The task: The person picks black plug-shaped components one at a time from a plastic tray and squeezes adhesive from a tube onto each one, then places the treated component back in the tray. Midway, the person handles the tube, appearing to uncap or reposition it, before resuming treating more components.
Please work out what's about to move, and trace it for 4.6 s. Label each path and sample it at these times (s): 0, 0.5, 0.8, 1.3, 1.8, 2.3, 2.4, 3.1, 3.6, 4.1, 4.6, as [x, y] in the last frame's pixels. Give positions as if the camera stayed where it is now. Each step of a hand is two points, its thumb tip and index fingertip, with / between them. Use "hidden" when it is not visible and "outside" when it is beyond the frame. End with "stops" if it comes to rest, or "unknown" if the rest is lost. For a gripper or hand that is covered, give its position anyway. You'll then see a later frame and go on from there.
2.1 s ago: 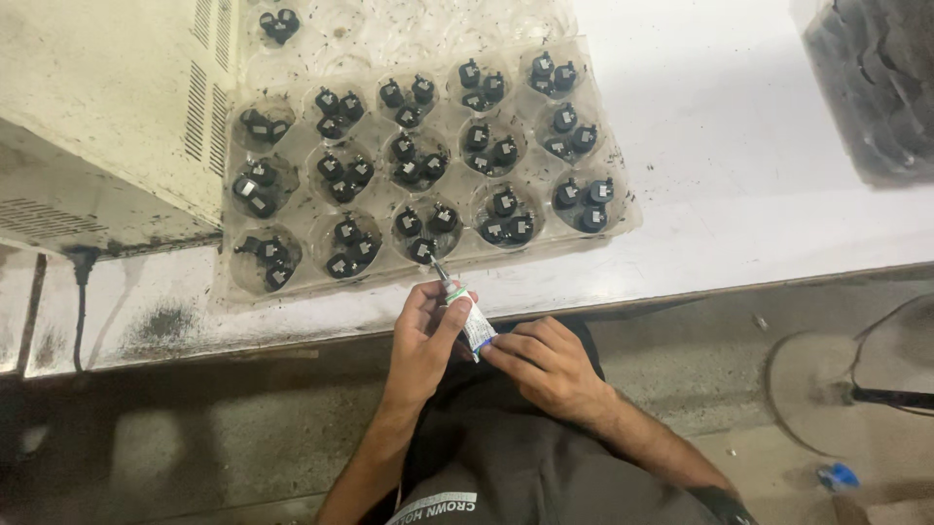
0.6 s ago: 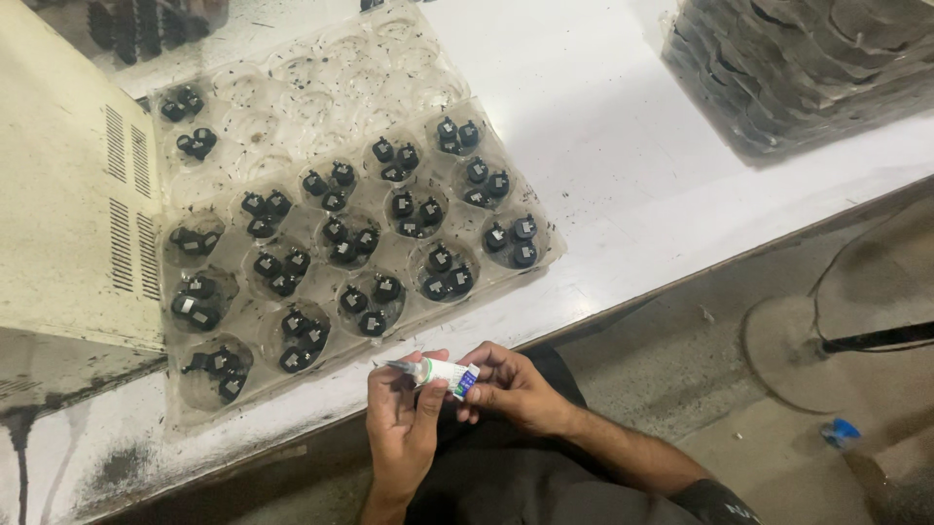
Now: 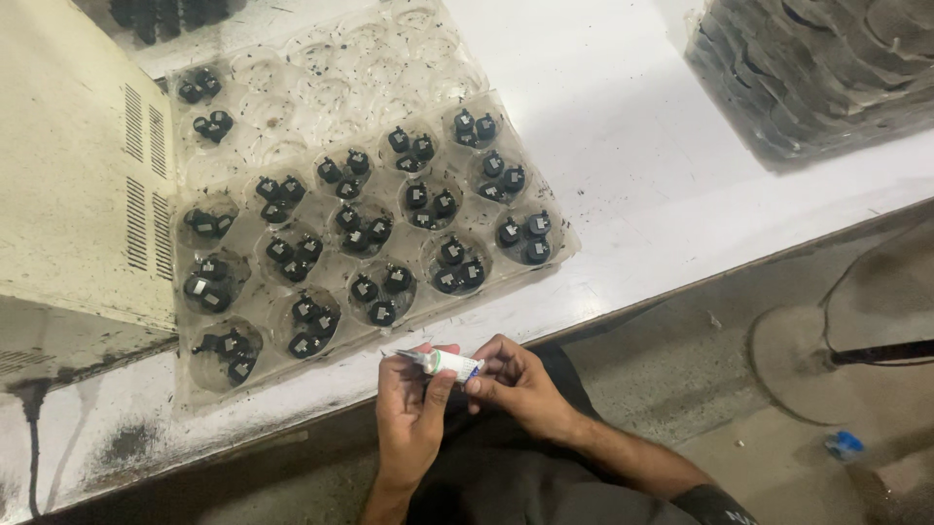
white adhesive tube: [452, 365] [455, 363] [465, 361] [468, 344] [461, 344] [456, 343] [463, 337] [472, 329] stops
small clear tube cap: [412, 356] [414, 355] [420, 358] [424, 340] [410, 344] [379, 349] [344, 351] [134, 421] [133, 407] [132, 392] [132, 377]
left hand: [446, 377]/[430, 353] [434, 369]/[433, 345] [442, 370]/[443, 350] [434, 352]/[445, 329] [428, 351]/[433, 328] [406, 351]/[412, 331] [368, 351]/[374, 331] [139, 391]/[124, 389] [134, 393]/[130, 396] [214, 346]/[200, 335] [228, 360]/[225, 339]
right hand: [474, 384]/[472, 367] [476, 381]/[455, 356] [479, 377]/[462, 354] [484, 358]/[467, 338] [483, 351]/[463, 336] [476, 353]/[462, 334] [478, 349]/[465, 332] [488, 340]/[475, 323] [490, 346]/[476, 325] stops

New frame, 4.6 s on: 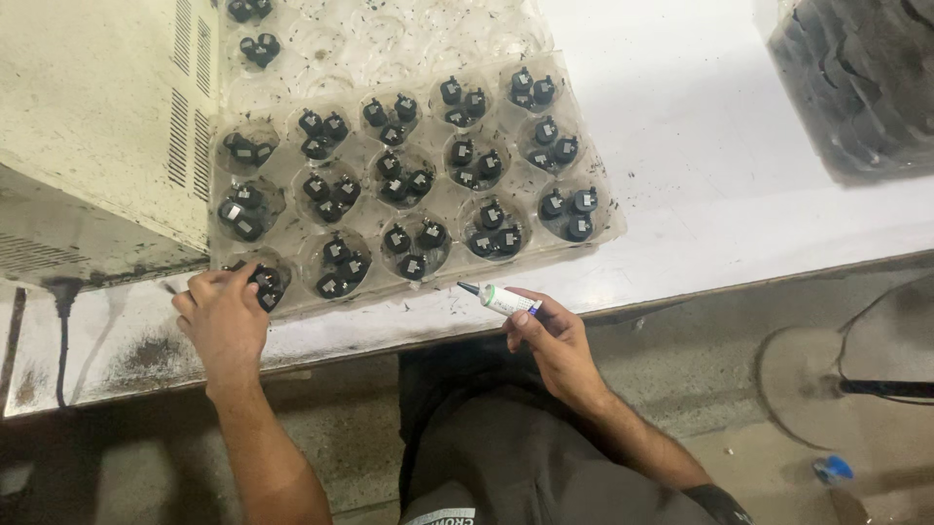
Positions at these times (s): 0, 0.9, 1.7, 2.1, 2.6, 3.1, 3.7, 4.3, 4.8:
white adhesive tube: [505, 300] [510, 294] [533, 320] [528, 307] [520, 319] [508, 328] [511, 331] stops
black plug-shaped component: [266, 279] [238, 274] hidden hidden [445, 287] [449, 289] [452, 290] [462, 304] [466, 305]
left hand: [255, 288]/[254, 267] [247, 283]/[230, 281] [535, 374]/[544, 350] [529, 369]/[539, 342] [439, 311]/[436, 274] [443, 313]/[438, 275] [446, 315]/[440, 277] [450, 316]/[453, 298] [453, 317]/[453, 309]
right hand: [521, 318]/[506, 294] [528, 310]/[513, 288] [540, 339]/[545, 306] [544, 330]/[545, 294] [530, 343]/[541, 307] [510, 342]/[523, 318] [518, 343]/[526, 323] stops

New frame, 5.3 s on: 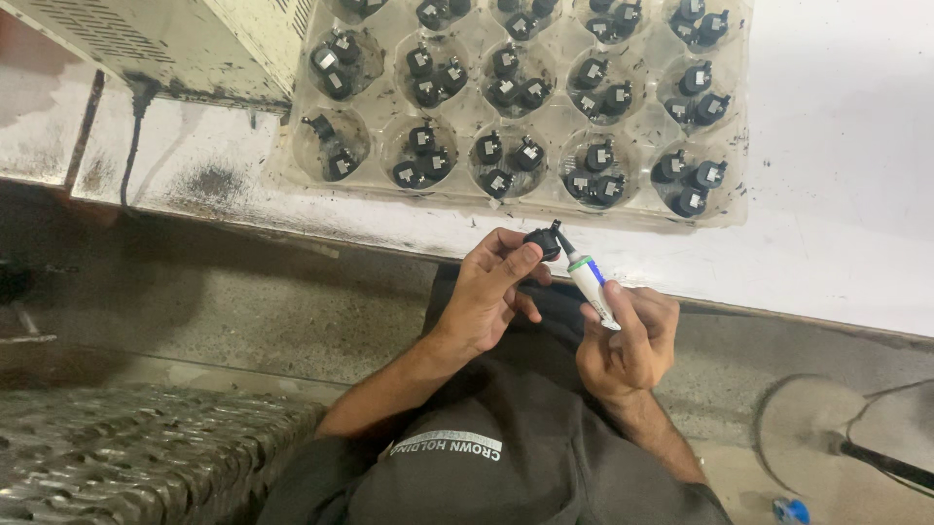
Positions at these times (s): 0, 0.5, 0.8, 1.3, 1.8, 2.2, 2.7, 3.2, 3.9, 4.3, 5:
white adhesive tube: [591, 284] [587, 284] [589, 285] [584, 272] [591, 257] [593, 254] [621, 248] [632, 244] [622, 234] [634, 243] [645, 245]
black plug-shaped component: [541, 244] [539, 243] [538, 243] [438, 175] [354, 132] stops
black plug-shaped component: [321, 127] [321, 127] [321, 127] [321, 127] [321, 127] [321, 127] hidden hidden [380, 144] [607, 271] [616, 298]
left hand: [529, 250]/[527, 244] [526, 250]/[525, 244] [521, 244]/[524, 248] [449, 194]/[430, 170] [368, 134]/[347, 123] [364, 125]/[352, 127] [344, 122]/[340, 111] [320, 122]/[322, 102] [391, 161]/[391, 135] [591, 280]/[598, 263] [602, 320]/[612, 291]
right hand: [586, 299]/[612, 285] [585, 299]/[609, 284] [586, 301]/[610, 285] [593, 288]/[607, 268] [598, 273]/[613, 253] [600, 267]/[614, 250] [631, 266]/[644, 246] [635, 261]/[651, 242] [628, 255]/[646, 244] [635, 265]/[662, 262] [646, 269]/[672, 262]

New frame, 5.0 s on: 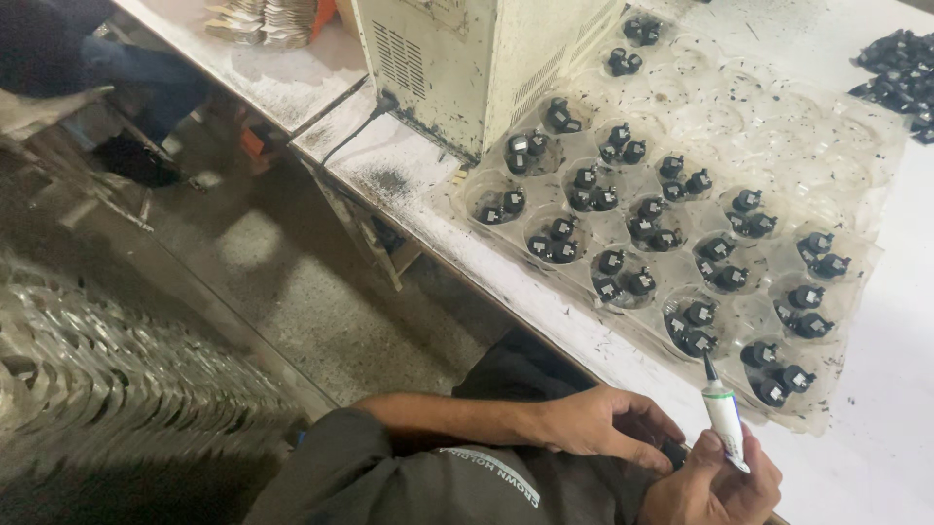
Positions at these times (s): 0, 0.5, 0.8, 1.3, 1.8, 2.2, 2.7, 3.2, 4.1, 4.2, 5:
white adhesive tube: [722, 417] [717, 417] [715, 415] [714, 416] [714, 420] [712, 418] [714, 420] [713, 421] [678, 433] [670, 429] [660, 417]
black plug-shaped component: [673, 454] [668, 456] [666, 456] [664, 455] [664, 457] [664, 456] [664, 457] [661, 459] [634, 347] stops
left hand: [654, 466]/[671, 445] [647, 463]/[676, 443] [645, 462]/[672, 446] [645, 464]/[672, 445] [642, 467]/[672, 446] [643, 466]/[671, 446] [645, 465]/[672, 447] [643, 466]/[670, 448] [619, 356]/[638, 330] stops
right hand: [715, 439]/[744, 446] [712, 439]/[740, 445] [710, 441]/[739, 445] [710, 442]/[738, 446] [710, 446]/[734, 449] [710, 443]/[735, 448] [711, 443]/[732, 445] [710, 445]/[735, 444] [670, 450]/[704, 460] [661, 445]/[692, 454] [651, 431]/[680, 438]

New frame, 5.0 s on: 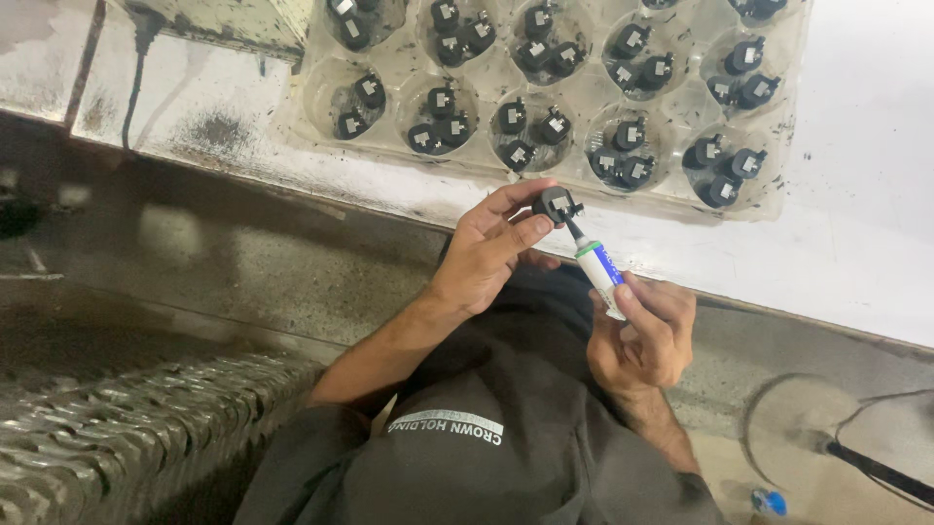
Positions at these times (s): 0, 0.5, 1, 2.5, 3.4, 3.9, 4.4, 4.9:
white adhesive tube: [600, 273] [603, 265] [606, 259] [606, 270] [599, 254] [624, 247] [646, 233] [643, 247]
black plug-shaped component: [556, 204] [551, 197] [555, 202] [559, 219] [371, 117] [319, 80] stops
black plug-shaped component: [350, 124] [350, 124] [350, 124] [350, 124] [350, 124] [350, 124] [347, 110] [480, 202]
left hand: [540, 223]/[551, 185] [541, 213]/[552, 173] [542, 211]/[554, 183] [542, 228]/[543, 222] [394, 131]/[373, 107] [340, 91]/[328, 90] [358, 112]/[340, 109] [614, 280]/[626, 269]
right hand: [597, 288]/[623, 289] [602, 277]/[623, 280] [602, 276]/[623, 277] [602, 286]/[626, 290] [600, 272]/[619, 263] [626, 268]/[648, 257] [643, 258]/[668, 248] [639, 268]/[667, 269]

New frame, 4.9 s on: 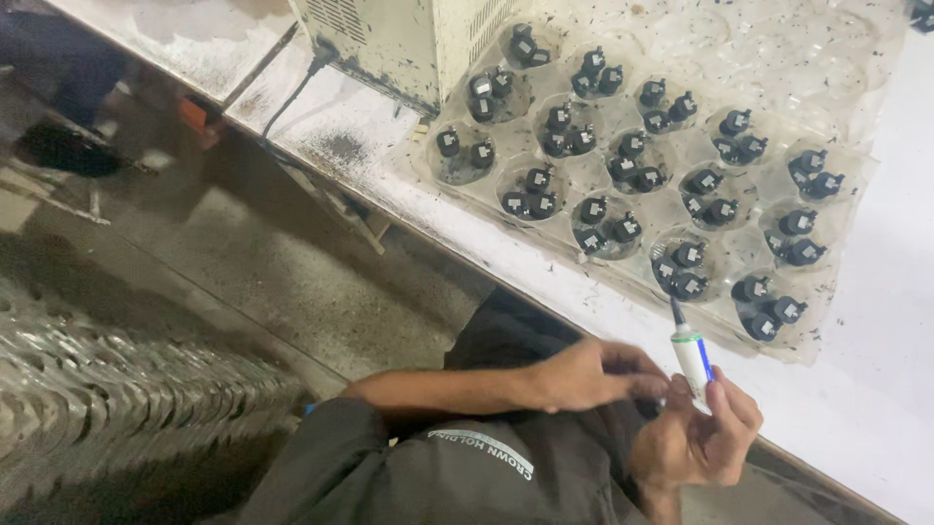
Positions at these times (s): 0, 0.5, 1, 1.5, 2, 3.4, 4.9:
black plug-shaped component: [552, 279] [658, 406] [655, 406] [652, 409] [651, 406] hidden hidden
left hand: [655, 386]/[665, 379] [645, 413]/[664, 395] [639, 416]/[665, 394] [639, 417]/[661, 396] [639, 415]/[662, 395] [635, 410]/[659, 393] [629, 411]/[654, 388]

